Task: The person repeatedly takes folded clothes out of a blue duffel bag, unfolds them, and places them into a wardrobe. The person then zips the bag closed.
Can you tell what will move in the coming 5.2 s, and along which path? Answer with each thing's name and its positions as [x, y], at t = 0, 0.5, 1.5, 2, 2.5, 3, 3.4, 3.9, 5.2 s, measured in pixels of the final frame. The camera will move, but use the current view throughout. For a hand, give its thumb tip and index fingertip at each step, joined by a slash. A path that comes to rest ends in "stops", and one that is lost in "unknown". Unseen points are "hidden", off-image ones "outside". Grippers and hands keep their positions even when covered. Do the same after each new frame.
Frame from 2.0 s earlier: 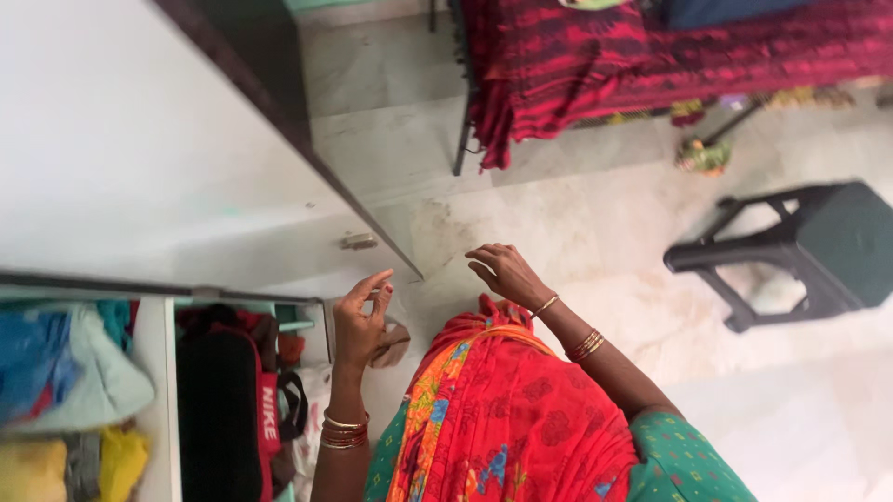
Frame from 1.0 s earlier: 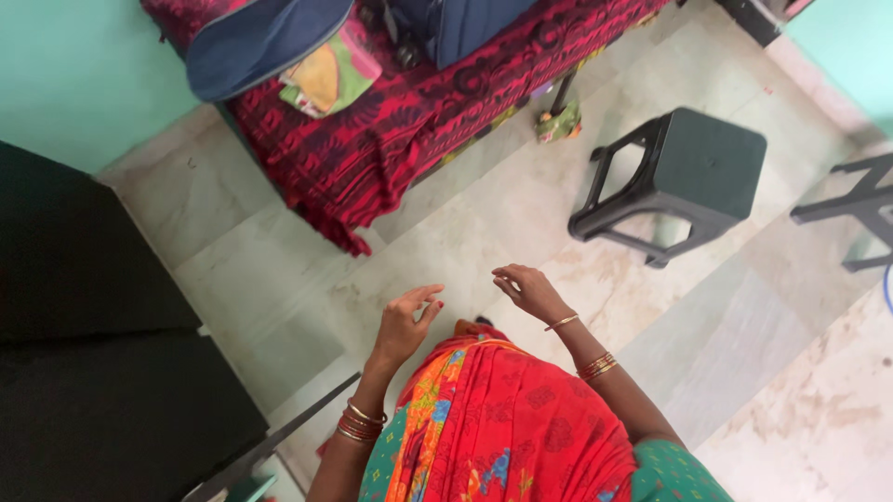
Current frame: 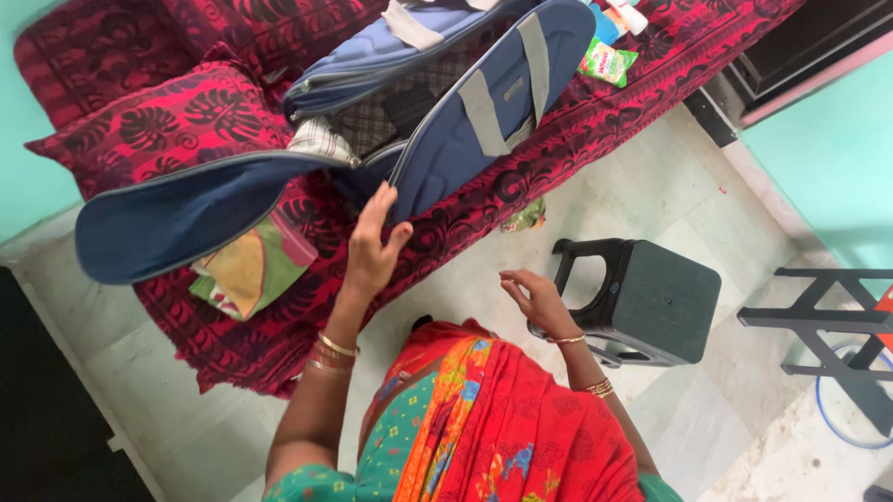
blue duffel bag: [440, 98] [432, 101] [453, 115] [452, 113] [450, 119] [448, 116] [448, 83] [440, 97] [440, 97]
folded navy striped cloth: [407, 109] [407, 109] [407, 109] [428, 113] [435, 94] [419, 99] [412, 23] [421, 71] [345, 372]
left hand: [411, 225]/[393, 193] [463, 62]/[458, 52] [550, 120]/[544, 115] [529, 120]/[508, 115] [421, 127]/[411, 137] [387, 115]/[368, 110] [389, 71]/[385, 85] [407, 109]/[407, 108] [363, 354]/[317, 380]
right hand: [505, 288]/[503, 278] [569, 154]/[566, 148] [432, 88]/[415, 85] [399, 122]/[385, 114] [408, 100]/[398, 86] [425, 113]/[415, 100] [411, 47]/[403, 40] [435, 35]/[428, 60] [340, 297]/[284, 304]

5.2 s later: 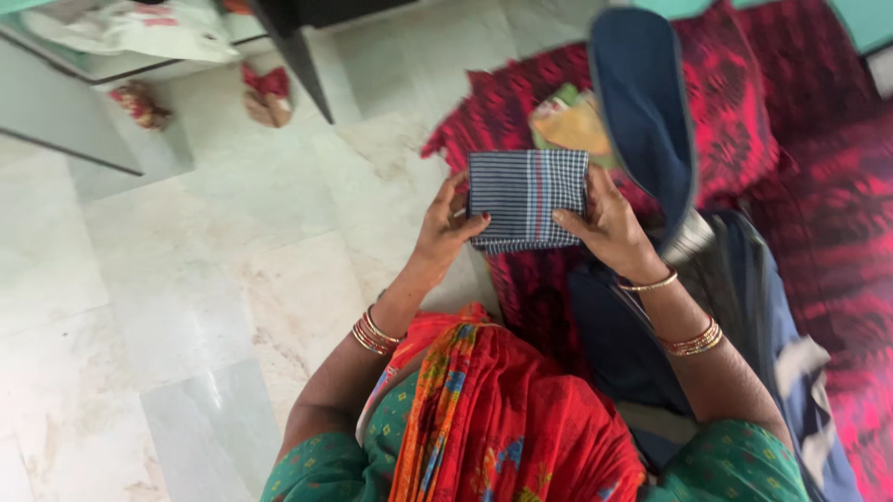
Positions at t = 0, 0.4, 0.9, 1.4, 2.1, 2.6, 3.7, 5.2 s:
folded navy striped cloth: [527, 199] [329, 174] [246, 193] [141, 68] outside outside outside outside
left hand: [486, 217]/[475, 171] [313, 204]/[289, 164] [242, 222]/[235, 198] [141, 107]/[119, 81] outside outside outside outside
right hand: [556, 213]/[565, 161] [368, 180]/[374, 111] [276, 192]/[258, 159] [174, 70]/[151, 37] outside outside outside outside

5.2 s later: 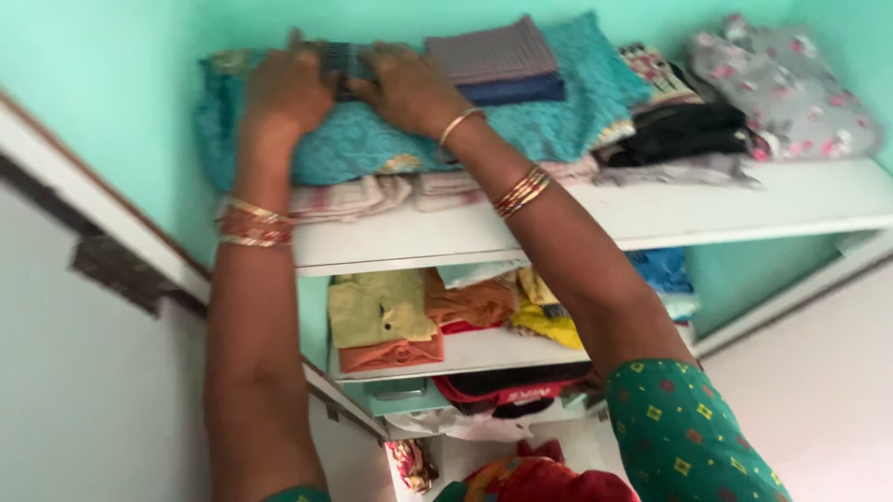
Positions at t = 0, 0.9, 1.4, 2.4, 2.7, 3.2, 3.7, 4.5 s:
left hand: [335, 74]/[318, 46] [639, 409]/[643, 387] outside/[792, 500] outside outside outside unknown
right hand: [351, 85]/[363, 58] [676, 430]/[672, 400] outside outside outside outside outside unknown

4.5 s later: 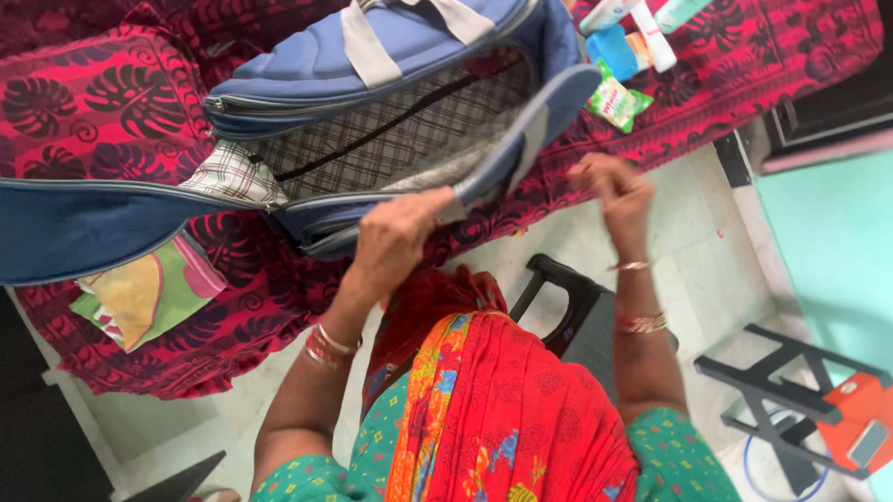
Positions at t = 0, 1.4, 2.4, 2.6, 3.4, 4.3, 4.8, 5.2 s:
blue duffel bag: [405, 123] [414, 103] [406, 103] [406, 103] [406, 103] [406, 103] [406, 103] [387, 105]
folded maroon, white and grey cloth: hidden hidden [406, 42] [384, 36] [244, 94] [236, 184] [155, 359] [316, 434]
red floral cloth: [495, 63] hidden [412, 51] [386, 48] [376, 121] [249, 41] [136, 408] [312, 476]
left hand: [427, 220]/[445, 195] outside [325, 48]/[385, 51] [373, 72]/[392, 84] [295, 127]/[277, 120] [282, 196]/[268, 192] [251, 358]/[240, 355] [342, 429]/[336, 428]
right hand: [594, 168]/[583, 164] [452, 59]/[434, 46] [454, 55]/[434, 46] [423, 41]/[396, 14] [431, 143]/[401, 133] [360, 47]/[343, 23] [279, 325]/[246, 319] [285, 285]/[259, 274]

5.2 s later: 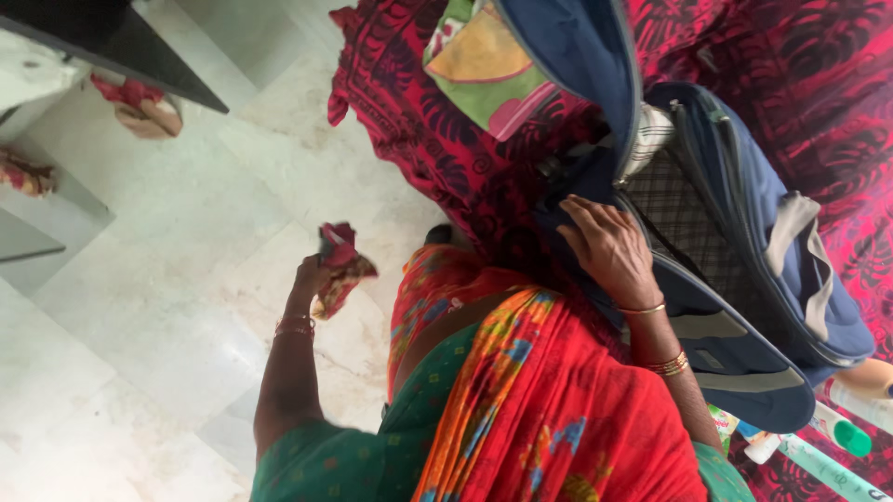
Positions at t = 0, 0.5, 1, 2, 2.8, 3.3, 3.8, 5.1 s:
blue duffel bag: [712, 251] [716, 249] [715, 245] [704, 269] [654, 273] [663, 265] [643, 261] [696, 279]
folded maroon, white and grey cloth: [336, 241] [395, 240] stops
red floral cloth: [342, 283] [394, 220] [394, 220] hidden hidden hidden hidden hidden
folded green and yellow cloth: [488, 72] [488, 72] [494, 54] [426, 279] stops
left hand: [343, 262]/[337, 252] [381, 151]/[359, 132] [478, 103]/[490, 94] [557, 222]/[562, 204] [607, 333]/[622, 307] [620, 314]/[656, 314] [677, 288]/[714, 276] [530, 51]/[562, 59]
right hand: [563, 229]/[568, 200] [569, 221]/[578, 198] [581, 208]/[588, 187] [695, 325]/[701, 322] [764, 350]/[814, 318] unknown

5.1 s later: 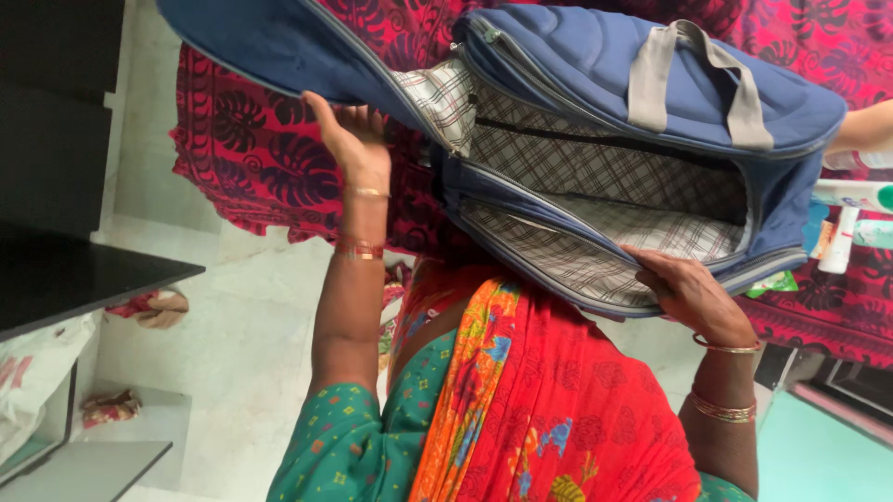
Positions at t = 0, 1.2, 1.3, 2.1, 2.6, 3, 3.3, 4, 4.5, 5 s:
blue duffel bag: [628, 160] [640, 171] [649, 173] [635, 166] [621, 158] [648, 153] [697, 164] [727, 160] [696, 159] [689, 154]
left hand: [311, 100]/[340, 86] [612, 177]/[624, 142] [625, 175]/[646, 139] [431, 212]/[428, 194] [447, 208]/[443, 193] [604, 280]/[616, 245] [684, 295]/[701, 239] [781, 291]/[817, 263] [781, 307]/[805, 273] [809, 227]/[847, 193]
right hand: [637, 279]/[622, 242] [629, 304]/[612, 271] [630, 302]/[615, 270] [591, 304]/[583, 262] [580, 299]/[575, 277] [591, 294]/[601, 256] [780, 288]/[797, 273] [781, 263]/[780, 251] [764, 254]/[773, 248] [773, 256]/[777, 250]

